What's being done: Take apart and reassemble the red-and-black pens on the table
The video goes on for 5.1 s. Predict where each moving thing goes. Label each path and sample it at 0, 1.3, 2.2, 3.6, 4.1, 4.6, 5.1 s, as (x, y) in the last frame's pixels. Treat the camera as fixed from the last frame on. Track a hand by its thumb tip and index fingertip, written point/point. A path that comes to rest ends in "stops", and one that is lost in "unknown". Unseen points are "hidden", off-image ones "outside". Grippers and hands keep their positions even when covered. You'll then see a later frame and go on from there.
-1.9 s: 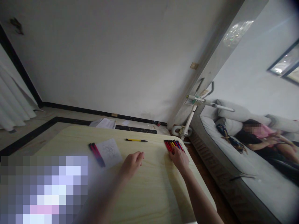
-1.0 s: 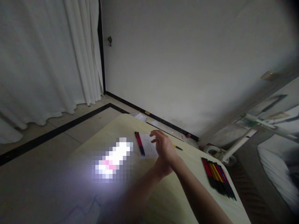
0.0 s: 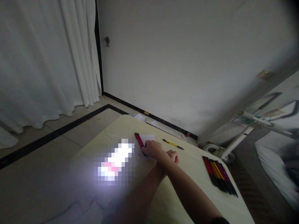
red-and-black pen barrel: (141, 142) (173, 134) hidden (177, 149) stops
black pen grip section: hidden (178, 148) hidden (179, 165) stops
left hand: (176, 159)/(177, 162) (171, 146)/(175, 150) unknown
right hand: (144, 148)/(147, 147) (177, 142)/(176, 147) (167, 186)/(162, 168) (157, 193)/(159, 177) (157, 200)/(153, 186) (137, 214)/(138, 204) (142, 211)/(137, 199)

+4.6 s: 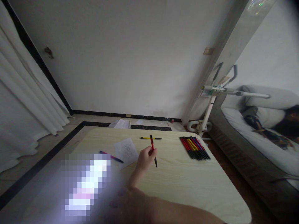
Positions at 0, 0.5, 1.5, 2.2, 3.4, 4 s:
right hand: outside/(115, 223) outside/(113, 218) (136, 191)/(130, 178) outside/(108, 218) outside/(120, 208) outside

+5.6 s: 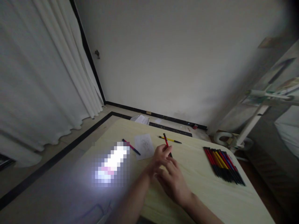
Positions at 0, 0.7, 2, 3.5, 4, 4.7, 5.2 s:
red-and-black pen barrel: (167, 143) (162, 141) (153, 132) (165, 137) (167, 142) (167, 143) (163, 141)
black pen grip section: (171, 156) (173, 152) (163, 147) (174, 148) (179, 153) (176, 153) (174, 151)
left hand: (172, 147)/(170, 152) (167, 142)/(167, 147) (158, 134)/(159, 142) (170, 140)/(170, 142) (174, 144)/(172, 153) (172, 143)/(169, 155) (168, 142)/(166, 154)
right hand: (159, 174)/(155, 170) (184, 151)/(181, 146) (149, 173)/(151, 169) (181, 149)/(173, 159) (183, 152)/(179, 161) (177, 155)/(178, 161) (180, 152)/(176, 160)

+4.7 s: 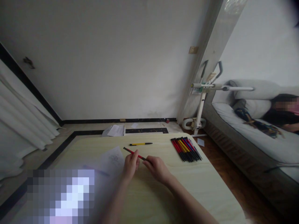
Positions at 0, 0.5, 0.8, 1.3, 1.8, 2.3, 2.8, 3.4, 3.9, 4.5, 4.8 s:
red-and-black pen barrel: (133, 153) (130, 153) (130, 152) (130, 152) (132, 150) (132, 150) (132, 150) (129, 150) (128, 151) stops
black pen grip section: (144, 159) (142, 159) (141, 159) (142, 157) (144, 156) (144, 156) (144, 155) (146, 155) stops
left hand: (138, 151)/(137, 166) (135, 151)/(136, 164) (134, 150)/(136, 163) (135, 150)/(135, 163) (136, 150)/(140, 151) (136, 150)/(139, 152) (137, 150)/(139, 152) (134, 149)/(136, 151) (130, 149)/(132, 151) stops
right hand: (144, 162)/(148, 168) (147, 158)/(146, 167) (145, 162)/(146, 163) (145, 161)/(146, 161) (149, 155)/(146, 164) (149, 155)/(146, 163) (149, 156)/(147, 162) (149, 157)/(148, 157) (150, 156)/(150, 155) stops

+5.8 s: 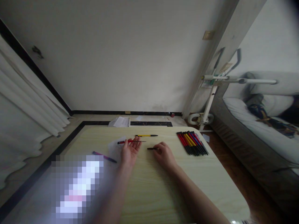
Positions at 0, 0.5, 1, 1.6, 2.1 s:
red-and-black pen barrel: (127, 142) (132, 141) (137, 141) (134, 141) (129, 140)
left hand: (128, 140)/(131, 140) (136, 140)/(138, 141) (146, 143)/(144, 141) (144, 143)/(140, 141) (138, 140)/(136, 140)

